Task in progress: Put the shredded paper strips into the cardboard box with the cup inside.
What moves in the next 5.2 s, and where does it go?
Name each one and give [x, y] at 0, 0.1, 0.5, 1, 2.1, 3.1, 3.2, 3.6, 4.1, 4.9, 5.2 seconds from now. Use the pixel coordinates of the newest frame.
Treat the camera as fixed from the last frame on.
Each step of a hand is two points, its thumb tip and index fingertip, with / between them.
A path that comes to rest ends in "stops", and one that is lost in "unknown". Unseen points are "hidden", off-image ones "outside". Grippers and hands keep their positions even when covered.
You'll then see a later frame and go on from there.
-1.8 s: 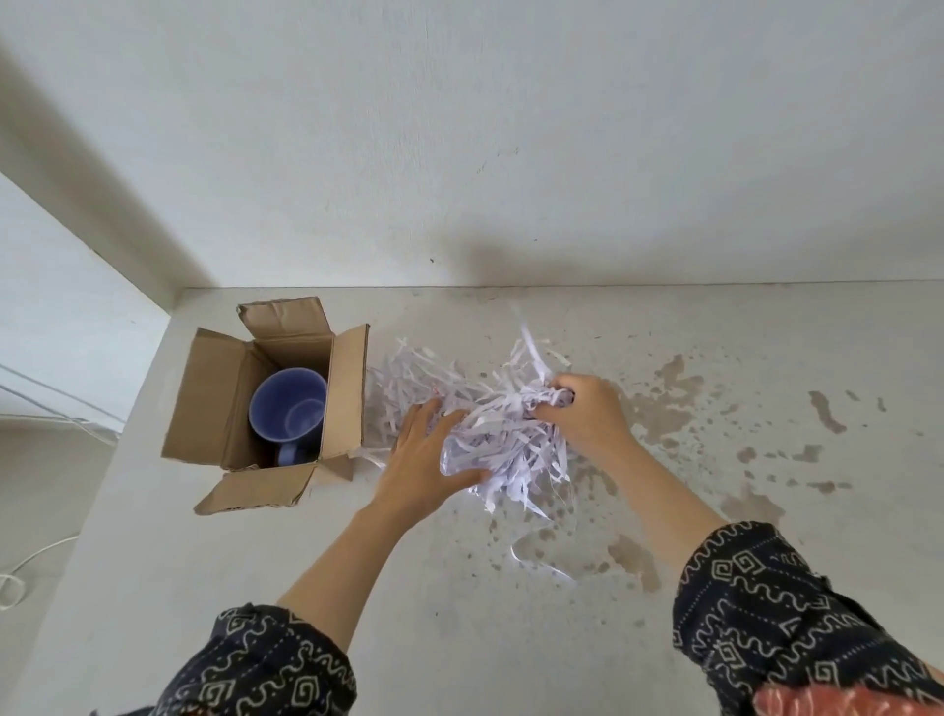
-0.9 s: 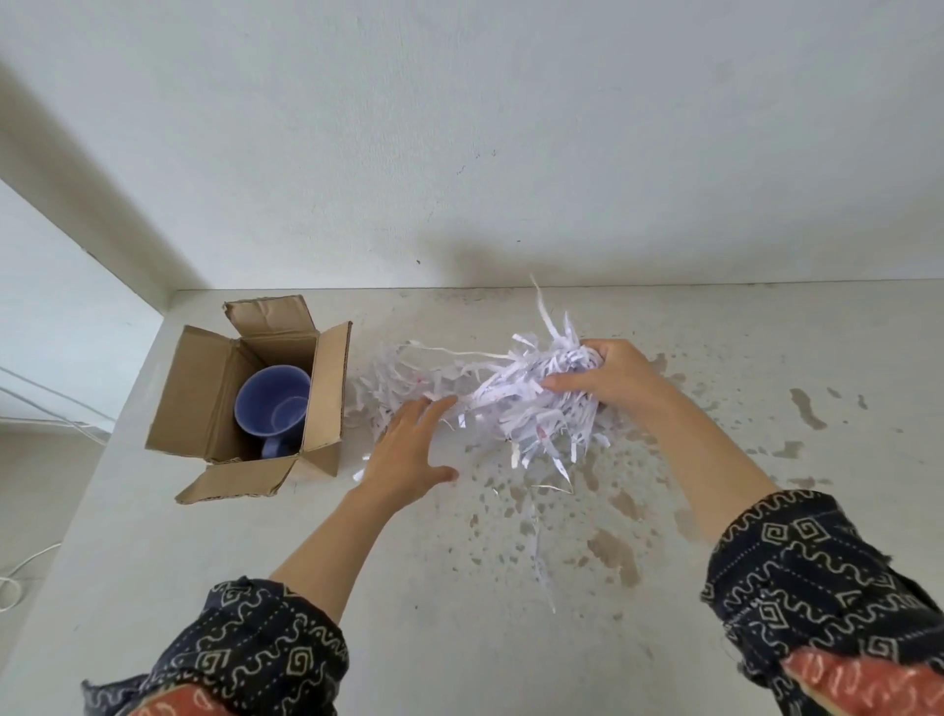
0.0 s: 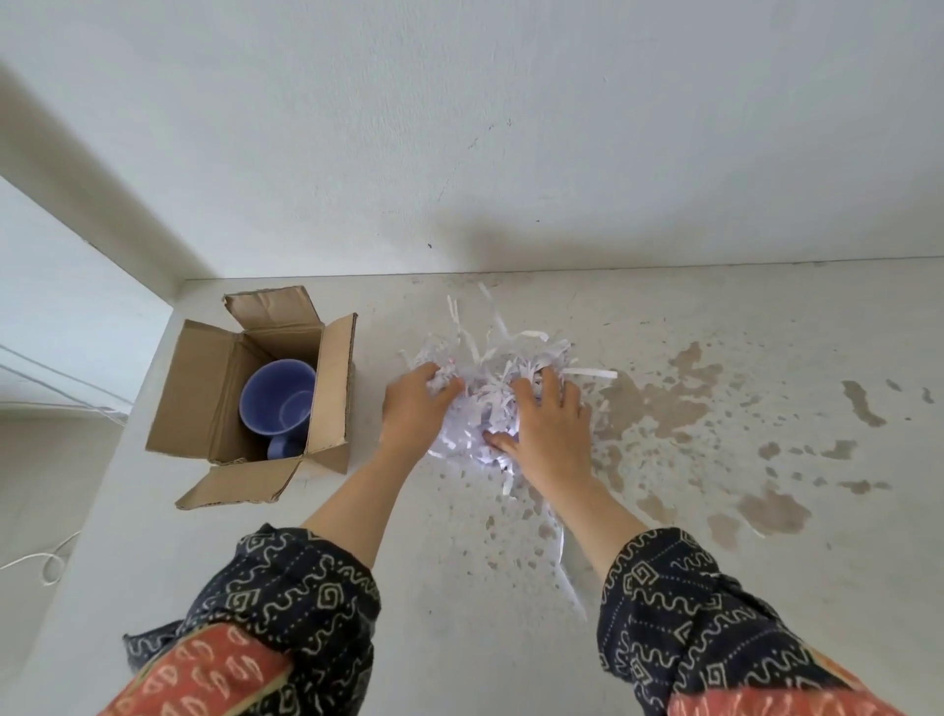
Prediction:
small bunch of shredded white paper: [445, 376] [436, 381] [402, 332] [264, 284] [92, 296] [99, 260] [93, 255] [209, 306] [292, 344] [271, 358] [271, 342]
large bunch of shredded white paper: [516, 406] [511, 400] [532, 400] [522, 404] [465, 400] stops
left hand: [458, 375]/[447, 375] [450, 380]/[440, 383] [419, 335]/[416, 336] [260, 269]/[269, 291] [70, 292]/[89, 310] [90, 237]/[126, 256] [88, 243]/[110, 257] [177, 298]/[189, 304] [280, 344]/[283, 354] [263, 360]/[245, 309] [241, 342]/[219, 304]
right hand: [488, 435]/[519, 383] [489, 427]/[521, 380] [532, 412]/[550, 377] [531, 397]/[557, 369] [304, 389]/[323, 340] [278, 280]/[296, 309] [258, 237]/[266, 267] [247, 353]/[236, 351] [277, 360]/[288, 323] [255, 385]/[281, 345] [314, 341]/[309, 320]

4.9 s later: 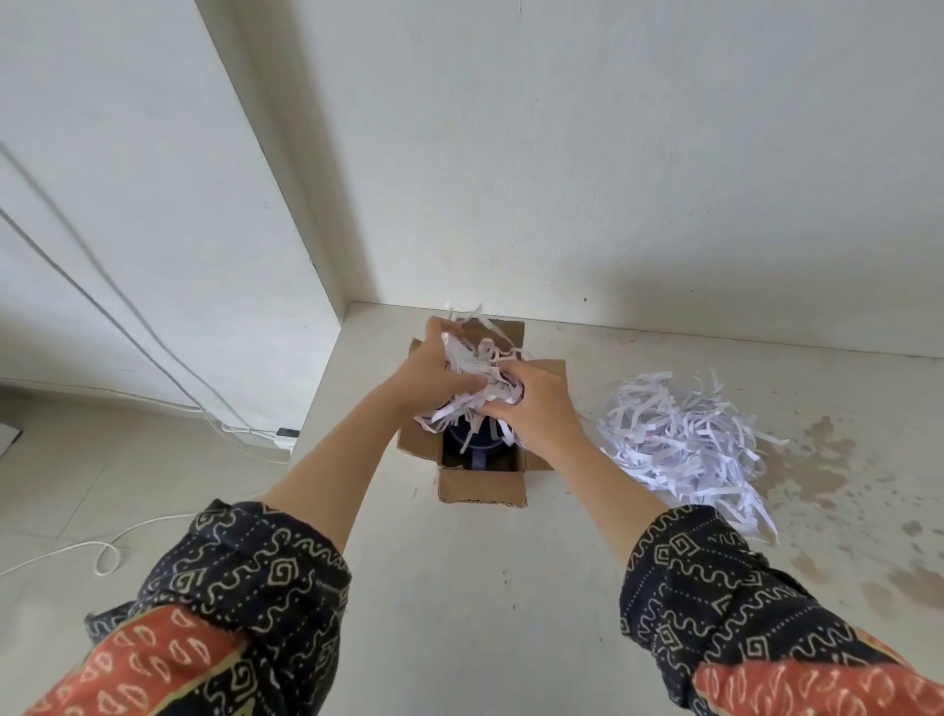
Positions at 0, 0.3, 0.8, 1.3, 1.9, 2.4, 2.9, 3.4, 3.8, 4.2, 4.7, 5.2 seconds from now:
small bunch of shredded white paper: [476, 381] [479, 367] [472, 359] [465, 367] [467, 365] [467, 366] [468, 360] [467, 363] [468, 357] [467, 364] [455, 367] [457, 374]
left hand: [483, 382]/[464, 337] [475, 364]/[450, 329] [460, 389]/[460, 376] [450, 395]/[448, 381] [449, 486]/[453, 474] [490, 450]/[473, 455] [474, 446]/[465, 459] [445, 419]/[424, 409] [400, 382]/[388, 382] [392, 386]/[381, 389] [358, 409]/[350, 401] [478, 468]/[473, 465]
right hand: [471, 403]/[486, 371] [518, 372]/[510, 353] [503, 387]/[493, 358] [490, 389]/[469, 368] [473, 392]/[485, 365] [487, 378]/[483, 365] [483, 409]/[475, 404] [483, 373]/[479, 372] [456, 382]/[450, 365] [481, 369]/[488, 386] [471, 382]/[477, 395] [479, 392]/[478, 390]

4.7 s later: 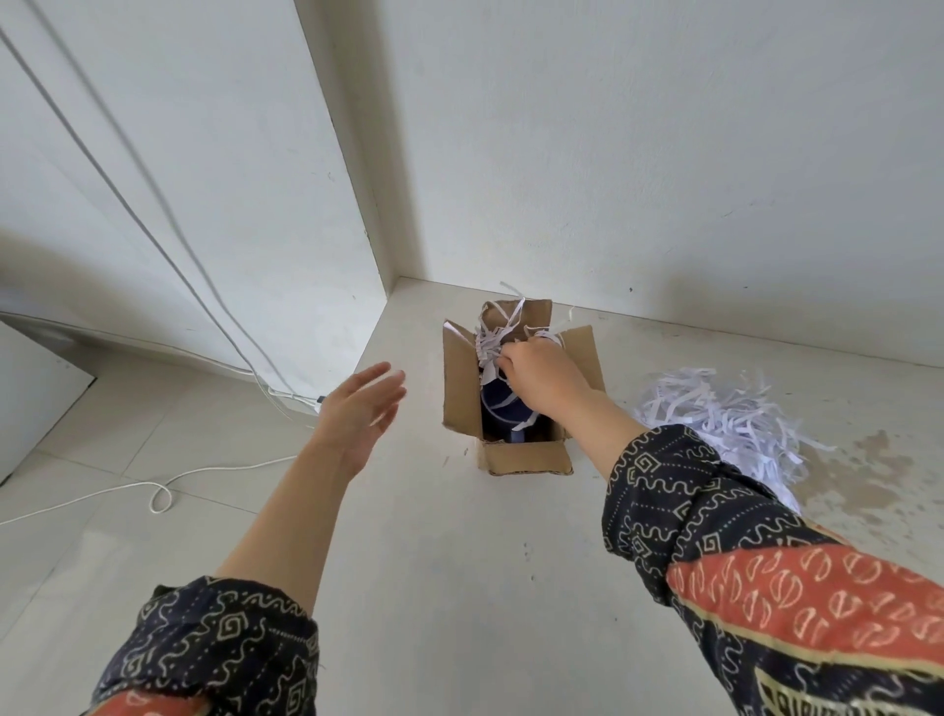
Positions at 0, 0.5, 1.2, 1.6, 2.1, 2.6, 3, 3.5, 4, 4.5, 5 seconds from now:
small bunch of shredded white paper: [494, 343] [495, 349] [489, 357] [498, 349] [501, 353] [503, 351] [503, 345] [495, 347] [498, 349] [499, 354] [520, 360]
left hand: [400, 372]/[393, 365] [510, 438]/[504, 436] [493, 457]/[483, 446] [491, 456]/[485, 436] [486, 455]/[477, 440] [484, 455]/[475, 439] [487, 453]/[474, 438] [485, 452]/[474, 437] [485, 452]/[474, 438] [492, 451]/[481, 435] [485, 454]/[474, 437]
right hand: [508, 359]/[513, 372] [516, 368]/[515, 367] [499, 372]/[501, 358] [509, 386]/[512, 367] [490, 382]/[510, 324] [526, 405]/[510, 369] [527, 331]/[515, 323] [499, 379]/[492, 370] [510, 353]/[503, 332] [492, 374]/[498, 352] [525, 294]/[545, 283]

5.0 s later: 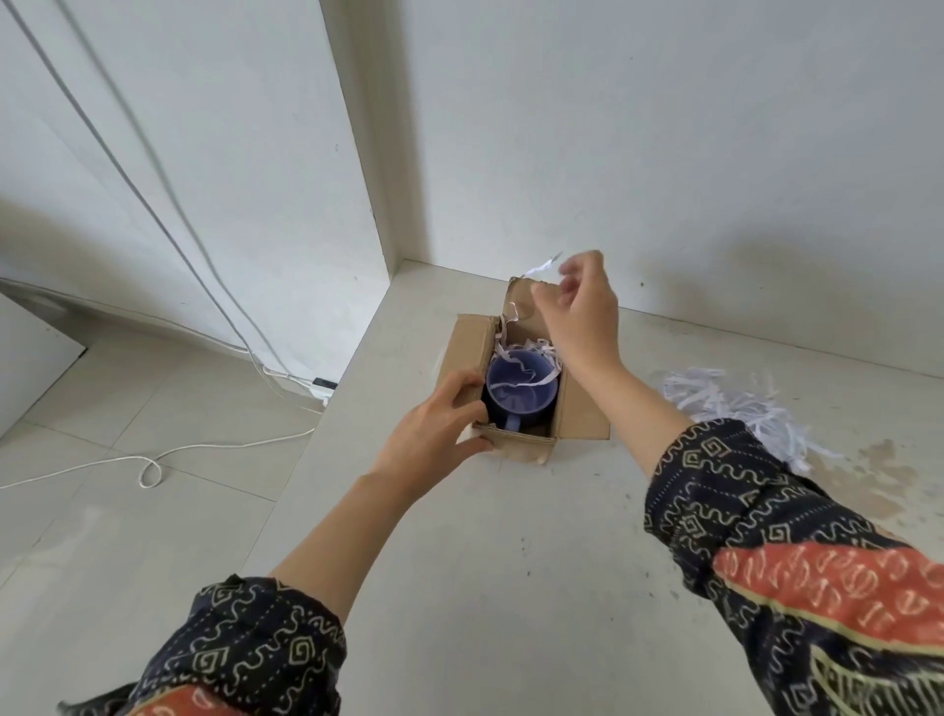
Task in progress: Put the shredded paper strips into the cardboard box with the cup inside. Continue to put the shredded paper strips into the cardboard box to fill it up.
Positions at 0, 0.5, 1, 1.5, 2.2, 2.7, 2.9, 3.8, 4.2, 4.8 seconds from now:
small bunch of shredded white paper: [528, 351] [521, 346] [525, 349] [501, 338] [510, 347] [532, 345] [534, 351] [527, 346] [543, 351] [536, 351]
large bunch of shredded white paper: [730, 410] [730, 410] [730, 410] [730, 410] [730, 410] [730, 410] [730, 410] [730, 410] [730, 410] [790, 485]
left hand: [487, 446]/[476, 428] [487, 446]/[475, 428] [488, 446]/[473, 429] [489, 445]/[474, 428] [489, 448]/[477, 431] [492, 449]/[482, 420] [493, 448]/[485, 420] [499, 448]/[488, 426] [531, 391]/[528, 387] [729, 470]/[735, 404]
right hand: [537, 283]/[558, 272] [488, 279]/[479, 287] [499, 295]/[488, 311] [500, 348]/[505, 358] [519, 339]/[502, 336] [535, 343]/[540, 319] [554, 337]/[574, 328] [536, 380]/[544, 358] [616, 354]/[609, 346] [743, 469]/[747, 442]

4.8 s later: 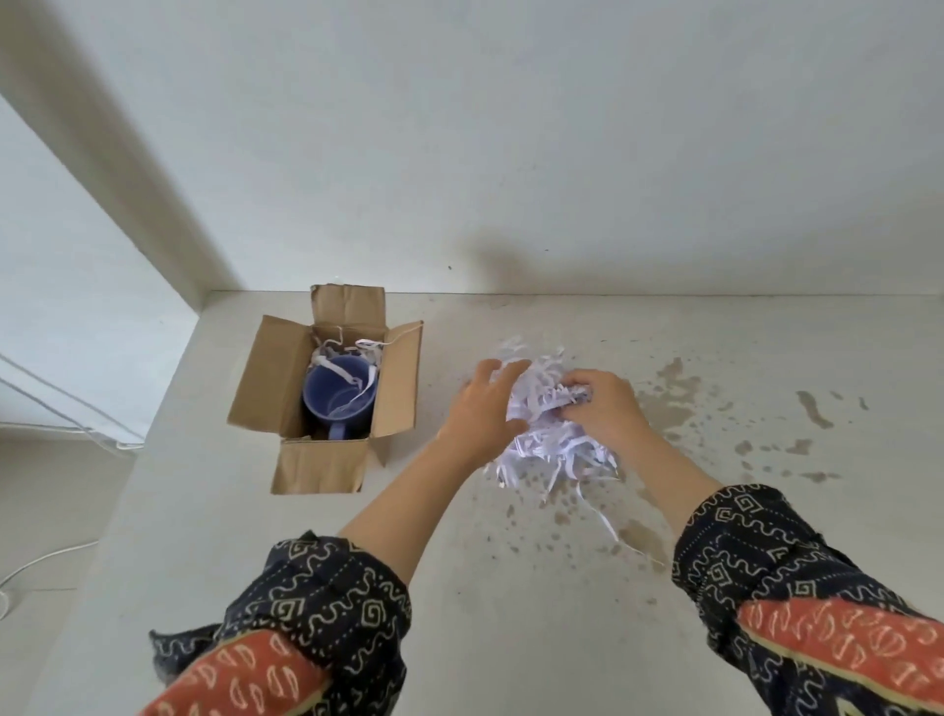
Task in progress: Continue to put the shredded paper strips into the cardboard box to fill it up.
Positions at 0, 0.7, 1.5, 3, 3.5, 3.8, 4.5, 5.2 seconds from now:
large bunch of shredded white paper: [549, 421] [557, 398] [545, 386] [565, 383] [481, 329] [376, 268] [343, 359] [317, 373]
left hand: [531, 420]/[528, 359] [540, 386]/[514, 381] [499, 322]/[489, 325] [540, 353]/[517, 348] [417, 304]/[395, 309] [317, 290]/[295, 300] [321, 390]/[320, 337] [299, 425]/[305, 385]
right hand: [552, 415]/[553, 390] [570, 370]/[576, 353] [571, 356]/[574, 352] [608, 388]/[600, 369] [531, 331]/[532, 320] [416, 267]/[417, 244] [388, 351]/[379, 328] [335, 381]/[347, 342]

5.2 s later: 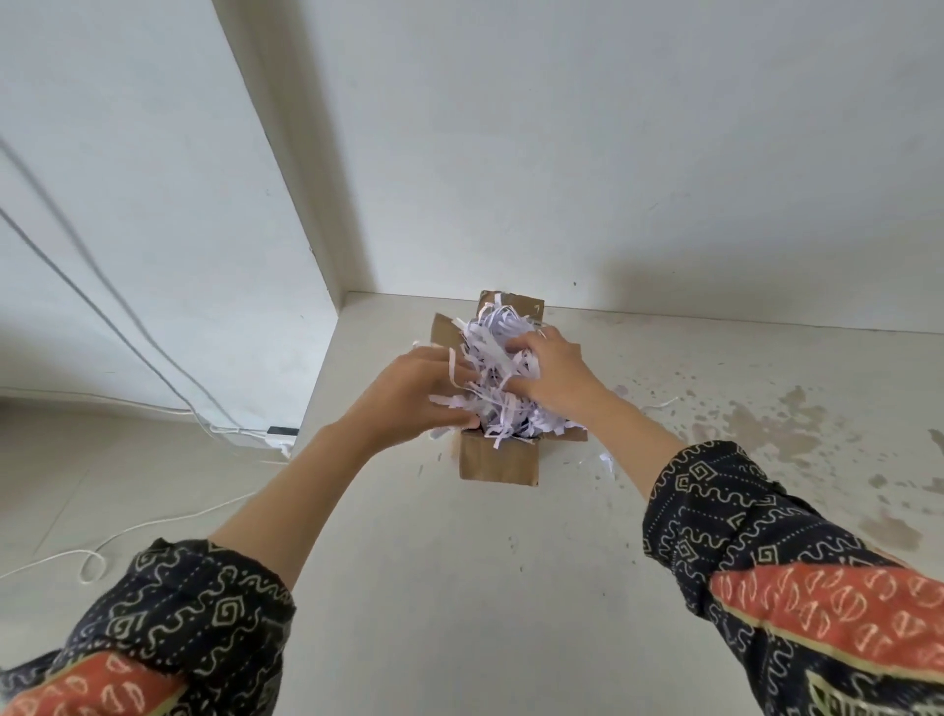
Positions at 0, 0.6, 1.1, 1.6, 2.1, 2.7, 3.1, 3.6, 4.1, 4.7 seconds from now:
large bunch of shredded white paper: [497, 372] [490, 389] [472, 393] [482, 384] [467, 405] [471, 407] [477, 408] [491, 410] [506, 395] [504, 412]
left hand: [481, 418]/[481, 382] [448, 396]/[449, 421] [448, 402]/[441, 434] [445, 405]/[447, 425] [425, 425]/[439, 422] [423, 430]/[437, 428] [423, 416]/[443, 425] [437, 404]/[456, 419] [396, 362]/[409, 377] [388, 384]/[393, 380]
right hand: [499, 381]/[504, 346] [504, 403]/[497, 353] [467, 415]/[482, 356] [478, 393]/[478, 364] [469, 449]/[460, 428] [473, 466]/[468, 429] [466, 459]/[477, 434] [468, 360]/[485, 356] [415, 396]/[427, 392] [459, 394]/[467, 397]

